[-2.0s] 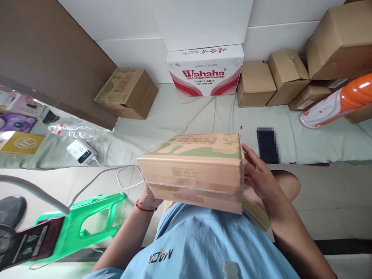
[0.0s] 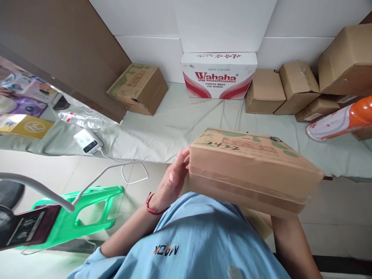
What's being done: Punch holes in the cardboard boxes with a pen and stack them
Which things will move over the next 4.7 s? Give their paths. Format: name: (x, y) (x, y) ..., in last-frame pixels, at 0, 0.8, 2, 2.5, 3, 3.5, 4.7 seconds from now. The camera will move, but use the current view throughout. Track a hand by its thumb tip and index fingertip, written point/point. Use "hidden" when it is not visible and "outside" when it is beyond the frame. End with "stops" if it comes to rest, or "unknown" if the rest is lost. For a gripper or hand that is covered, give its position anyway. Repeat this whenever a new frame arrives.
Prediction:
green-printed coconut carton marked 2422: (251, 169) (198, 152) stops
clear pen with black tip: hidden (243, 146) (250, 133) (247, 132) (245, 135) stops
left hand: (174, 174)/(197, 149) (166, 171)/(162, 162) (221, 161)/(223, 146) stops
right hand: (281, 168)/(265, 158) (242, 144)/(242, 145) (231, 128)/(233, 131) (228, 124)/(230, 132) (230, 131)/(229, 132) stops

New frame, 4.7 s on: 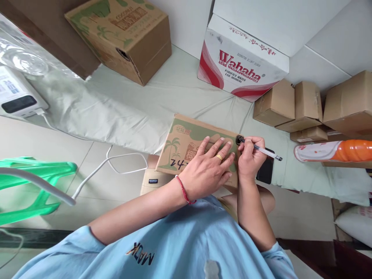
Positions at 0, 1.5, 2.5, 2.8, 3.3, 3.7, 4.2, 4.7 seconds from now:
right hand: (247, 140)/(245, 144) (253, 146)/(248, 148) (254, 144)/(250, 146) (255, 144)/(250, 146) (250, 138)/(247, 142) (251, 138)/(248, 142) (251, 139)/(248, 142) (254, 140)/(250, 143)

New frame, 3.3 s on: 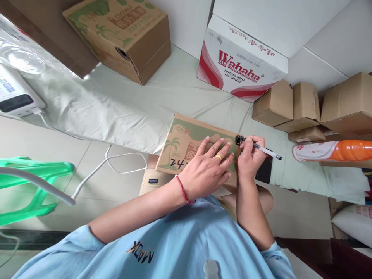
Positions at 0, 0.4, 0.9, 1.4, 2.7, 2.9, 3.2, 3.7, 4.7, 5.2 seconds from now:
clear pen with black tip: (263, 149) (262, 148) (262, 148) (264, 149) (247, 158) stops
black smartphone: (264, 168) (264, 168) (264, 168) (264, 168) (264, 162) (264, 161) (261, 165) (252, 167) (260, 163) (265, 163)
left hand: (230, 172)/(233, 156) (229, 172)/(233, 156) (230, 172)/(233, 155) (229, 172)/(233, 156) (216, 184)/(221, 171) (209, 179)/(219, 163) (218, 182)/(226, 163) (219, 182)/(225, 162) (211, 171)/(214, 159) unknown
right hand: (249, 138)/(246, 142) (250, 138)/(247, 142) (250, 139)/(247, 142) (253, 140)/(249, 143) (256, 166)/(271, 166) (253, 168)/(267, 169) (251, 169)/(266, 169) (241, 179)/(255, 164) (244, 172)/(264, 164) (255, 166)/(269, 166)

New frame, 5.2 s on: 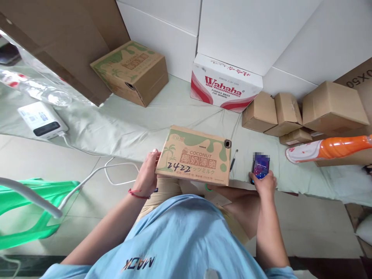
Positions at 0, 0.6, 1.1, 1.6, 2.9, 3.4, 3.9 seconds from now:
green-printed coconut carton marked 2422: (191, 159) (188, 162) (172, 160) (107, 122) (110, 112) stops
plain brown cardboard box: (334, 107) (334, 107) (334, 107) (334, 107) (334, 107) (308, 113) (279, 119)
right hand: (250, 171)/(265, 170) (214, 171)/(217, 149) (219, 174)/(217, 154) (231, 178)/(227, 169) unknown

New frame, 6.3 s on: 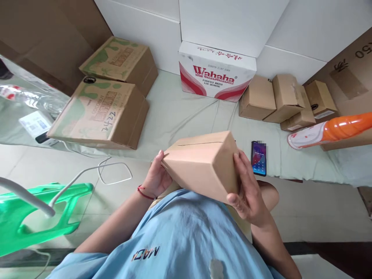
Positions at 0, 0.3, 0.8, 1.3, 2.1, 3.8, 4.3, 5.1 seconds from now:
clear pen with black tip: (227, 148) (227, 148) (227, 148) (227, 148) (227, 148) (227, 148) (229, 148) (256, 164)
plain brown cardboard box: (202, 165) (200, 166) (209, 165) (212, 169) (210, 165) (204, 151) (202, 150) (203, 148)
left hand: (164, 150)/(180, 151) (161, 154)/(174, 152) (182, 179)/(183, 157) (179, 164)/(184, 154) (161, 154)/(186, 162) (190, 186)/(204, 179) (200, 177)/(203, 180) (201, 174)/(210, 172)
right hand: (225, 197)/(237, 155) (232, 174)/(243, 148) (249, 164)/(238, 156) (247, 168)/(249, 150) (248, 168)/(247, 155) (216, 154)/(216, 151) (229, 154)/(233, 157) (243, 162)/(239, 164)

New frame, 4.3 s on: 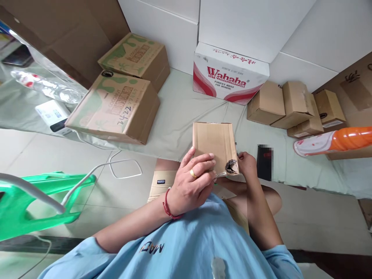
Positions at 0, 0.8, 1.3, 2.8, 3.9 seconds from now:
clear pen with black tip: (237, 150) (274, 167) (269, 165) (265, 181) (265, 183)
left hand: (212, 177)/(216, 180) (212, 173)/(222, 172) stops
right hand: (236, 156)/(239, 159) (256, 165)/(252, 166) (249, 160)/(247, 161) (241, 169)/(242, 166) (244, 174)/(243, 175)

